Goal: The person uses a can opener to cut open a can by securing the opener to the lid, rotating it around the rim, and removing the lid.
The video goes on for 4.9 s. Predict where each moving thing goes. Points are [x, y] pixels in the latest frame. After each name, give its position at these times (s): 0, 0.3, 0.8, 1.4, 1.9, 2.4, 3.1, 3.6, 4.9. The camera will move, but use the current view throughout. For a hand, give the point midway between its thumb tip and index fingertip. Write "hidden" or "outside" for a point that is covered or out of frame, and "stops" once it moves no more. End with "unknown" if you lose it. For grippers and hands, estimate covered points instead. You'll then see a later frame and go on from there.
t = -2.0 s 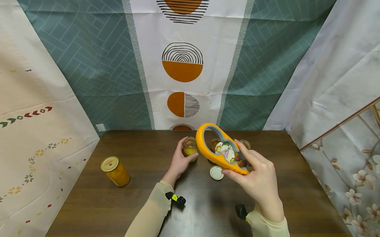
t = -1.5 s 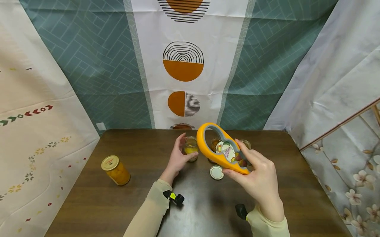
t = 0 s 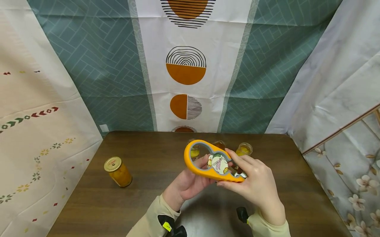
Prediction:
orange and gray jar opener: [214, 162] [213, 163] [213, 163] [212, 164] [213, 161] [231, 151] [237, 149] [236, 149] [231, 151]
white lid with fruit print: [218, 164] [218, 165] [218, 165] [217, 167] [213, 164] [201, 158] [195, 159] [197, 164] [197, 175]
left hand: [214, 156] [215, 158] [214, 158] [214, 159] [211, 158] [202, 153] [198, 157] [202, 164] [198, 178]
right hand: [221, 167] [220, 169] [219, 169] [219, 169] [222, 166] [239, 158] [244, 155] [244, 156] [239, 157]

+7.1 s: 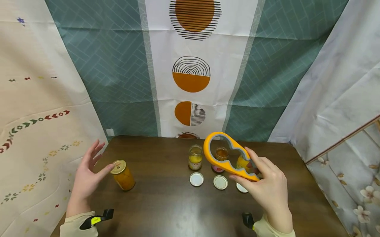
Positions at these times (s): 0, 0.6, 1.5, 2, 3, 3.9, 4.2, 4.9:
orange and gray jar opener: [230, 157] [232, 157] [224, 159] [216, 163] [207, 172] [205, 177] [205, 171] [206, 170]
tall glass jar of orange fruit: [124, 177] [125, 176] [148, 174] [189, 174] hidden hidden hidden hidden
gold metal lid: [118, 167] [120, 167] [144, 164] [187, 163] [211, 173] [211, 177] [210, 173] [212, 172]
left hand: [104, 154] [131, 174] [152, 175] [194, 172] [213, 179] [213, 185] [211, 181] [212, 180]
right hand: [237, 163] [239, 163] [232, 164] [223, 169] [214, 173] [217, 170] stops

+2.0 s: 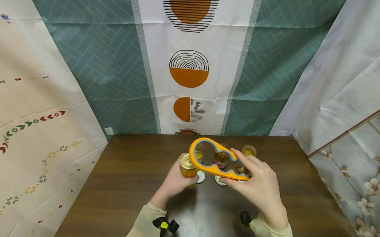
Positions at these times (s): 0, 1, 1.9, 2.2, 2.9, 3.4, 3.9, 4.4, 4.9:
orange and gray jar opener: [217, 160] [209, 169] [206, 174] [206, 168] [207, 167] [209, 173] [208, 176] [206, 173] [205, 178]
gold metal lid: [188, 161] [213, 171] [212, 175] [211, 170] [213, 170] [214, 175] [213, 178] [211, 174] [210, 178]
left hand: [195, 169] [215, 176] [214, 182] [212, 178] [214, 177] [216, 180] [213, 183] [211, 181] [210, 184]
right hand: [224, 166] [215, 170] [218, 167] [217, 164] [220, 165] [222, 170] [219, 170] [216, 166] [214, 171]

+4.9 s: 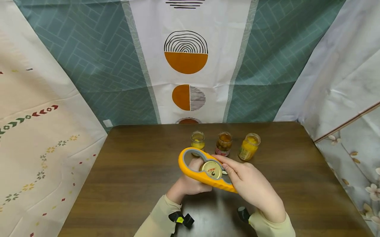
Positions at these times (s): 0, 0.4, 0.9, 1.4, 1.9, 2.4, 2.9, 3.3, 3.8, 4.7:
orange and gray jar opener: [207, 170] [205, 168] [205, 166] [205, 165] [204, 166] [203, 165] [204, 163] stops

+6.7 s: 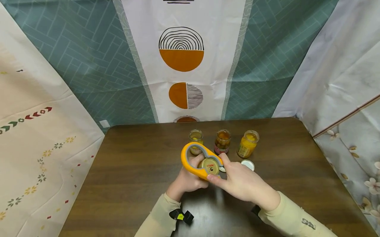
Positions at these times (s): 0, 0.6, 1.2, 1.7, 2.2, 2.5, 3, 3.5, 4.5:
orange and gray jar opener: [204, 163] [207, 167] [203, 161] [205, 166] [206, 169] [207, 168] [207, 164] [203, 160] [205, 173]
left hand: [208, 173] [212, 172] [209, 168] [212, 173] [213, 174] [213, 173] [214, 169] [211, 167] [211, 183]
right hand: [211, 169] [211, 173] [208, 171] [209, 172] [210, 178] [212, 176] [212, 172] [211, 171] [215, 181]

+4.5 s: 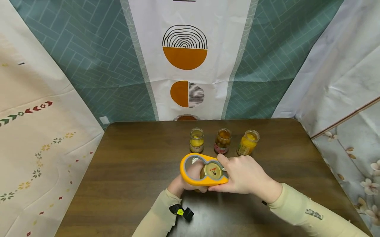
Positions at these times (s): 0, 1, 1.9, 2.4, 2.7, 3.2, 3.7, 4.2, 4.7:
orange and gray jar opener: [205, 170] [226, 149] [218, 154] [211, 153] [200, 162] [198, 165] [220, 154] [238, 153] [247, 151]
gold metal lid: [213, 171] hidden hidden [216, 158] [205, 166] [203, 168] [174, 161] [176, 163] [176, 164]
left hand: [211, 181] [179, 143] [176, 137] [166, 135] [199, 158] [201, 166] [177, 161] stops
right hand: [215, 179] [223, 163] [216, 167] [212, 165] [204, 174] [202, 176] [221, 167] [235, 165] [244, 164]

